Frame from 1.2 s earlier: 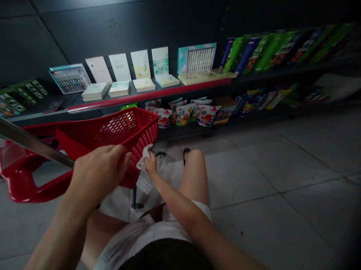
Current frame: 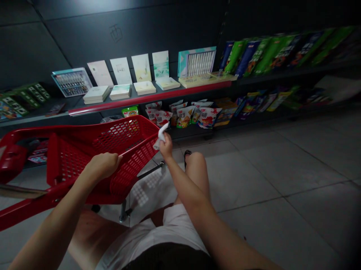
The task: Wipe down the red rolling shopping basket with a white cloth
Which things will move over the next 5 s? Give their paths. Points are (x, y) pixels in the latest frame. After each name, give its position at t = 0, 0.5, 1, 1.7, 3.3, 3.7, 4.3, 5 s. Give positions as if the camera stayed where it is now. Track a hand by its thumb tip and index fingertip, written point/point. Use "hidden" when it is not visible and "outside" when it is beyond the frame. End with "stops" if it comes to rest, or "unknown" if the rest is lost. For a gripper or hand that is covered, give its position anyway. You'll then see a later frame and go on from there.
white cloth: (161, 137) (148, 157) (143, 161) (135, 169) hidden hidden (131, 149) (167, 144)
left hand: (122, 157)/(115, 163) (125, 153)/(119, 160) (127, 154)/(120, 161) (128, 151)/(123, 156) (134, 149)/(125, 158) (137, 155)/(124, 161) (129, 160)/(122, 164) (122, 170)/(113, 168)
right hand: (163, 141)/(163, 132) (147, 161)/(150, 151) unknown

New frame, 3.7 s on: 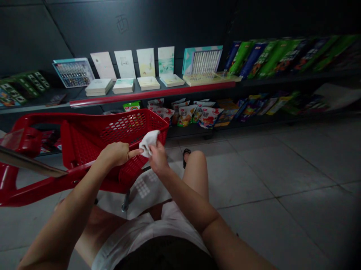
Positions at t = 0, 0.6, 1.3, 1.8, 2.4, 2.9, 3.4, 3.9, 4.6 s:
red rolling shopping basket: (110, 145) (109, 148) (100, 145) (99, 144) (99, 143) (97, 145) (92, 147) (91, 149) (100, 153)
white cloth: hidden (134, 143) (170, 140) (165, 143) (163, 150) (164, 150) (154, 146) (155, 144) (156, 140)
left hand: (140, 149)/(126, 154) (132, 154)/(124, 157) (125, 163)/(115, 161) (158, 146)/(151, 147) (156, 146)/(149, 149) (147, 153)/(138, 157) (151, 162)/(146, 159) (151, 165)/(146, 165) (161, 179)/(155, 178)

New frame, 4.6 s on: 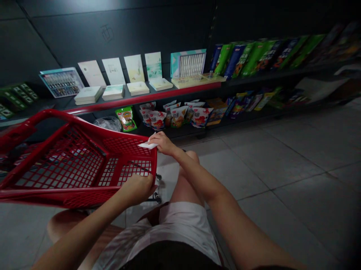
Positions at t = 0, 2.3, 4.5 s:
red rolling shopping basket: (90, 164) (87, 151) (113, 162)
white cloth: (148, 145) (138, 185) (138, 149)
left hand: (154, 184)/(149, 183) (135, 176)/(130, 180) (107, 219)/(107, 218)
right hand: (154, 145)/(148, 147) (136, 181)/(135, 176) (140, 158)/(135, 153)

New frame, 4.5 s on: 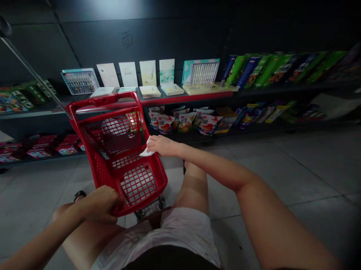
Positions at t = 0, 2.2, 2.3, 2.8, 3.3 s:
red rolling shopping basket: (123, 159) (112, 160) (112, 160) (113, 163) (112, 165)
white cloth: (148, 149) (160, 117) (151, 108) (118, 114) (141, 118)
left hand: (114, 214)/(114, 213) (102, 210)/(107, 204) (105, 211)/(110, 205) (116, 216)/(121, 212) (115, 216)/(119, 212)
right hand: (150, 158)/(145, 153) (164, 109)/(156, 110) (157, 111)/(149, 109) (122, 116)/(118, 113) (145, 117)/(139, 119)

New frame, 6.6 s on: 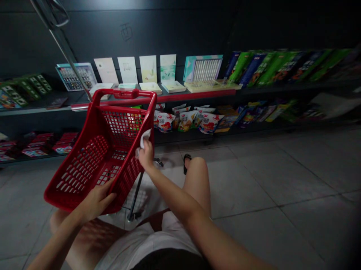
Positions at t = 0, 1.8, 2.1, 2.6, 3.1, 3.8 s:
red rolling shopping basket: (106, 154) (104, 155) (104, 155) (103, 156) (105, 161) (115, 154)
white cloth: (144, 140) (115, 219) (145, 155) (123, 153) (139, 139) (174, 111)
left hand: (115, 192)/(121, 177) (112, 182)/(122, 174) (125, 190)/(125, 174) (124, 192)/(125, 174) (117, 207)/(128, 189) (101, 204)/(110, 183)
right hand: (142, 150)/(141, 138) (125, 216)/(114, 218) (146, 167)/(138, 157) (130, 151)/(123, 152) (147, 136)/(140, 138) (181, 117)/(172, 111)

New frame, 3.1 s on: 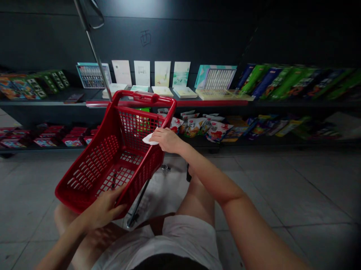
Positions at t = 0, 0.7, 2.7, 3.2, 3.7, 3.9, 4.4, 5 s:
red rolling shopping basket: (117, 157) (126, 152) (131, 146) (132, 145) (129, 145) stops
white cloth: (150, 140) (188, 116) hidden hidden (170, 152) (162, 152) (175, 138) (177, 128)
left hand: (125, 204)/(136, 188) (109, 199)/(118, 180) (170, 141)/(162, 148) (169, 142)/(161, 148) (163, 136)/(159, 150) (165, 136)/(159, 149) (163, 136)/(162, 145) (168, 148)/(165, 147)
right hand: (159, 138)/(151, 139) (195, 122)/(186, 116) unknown

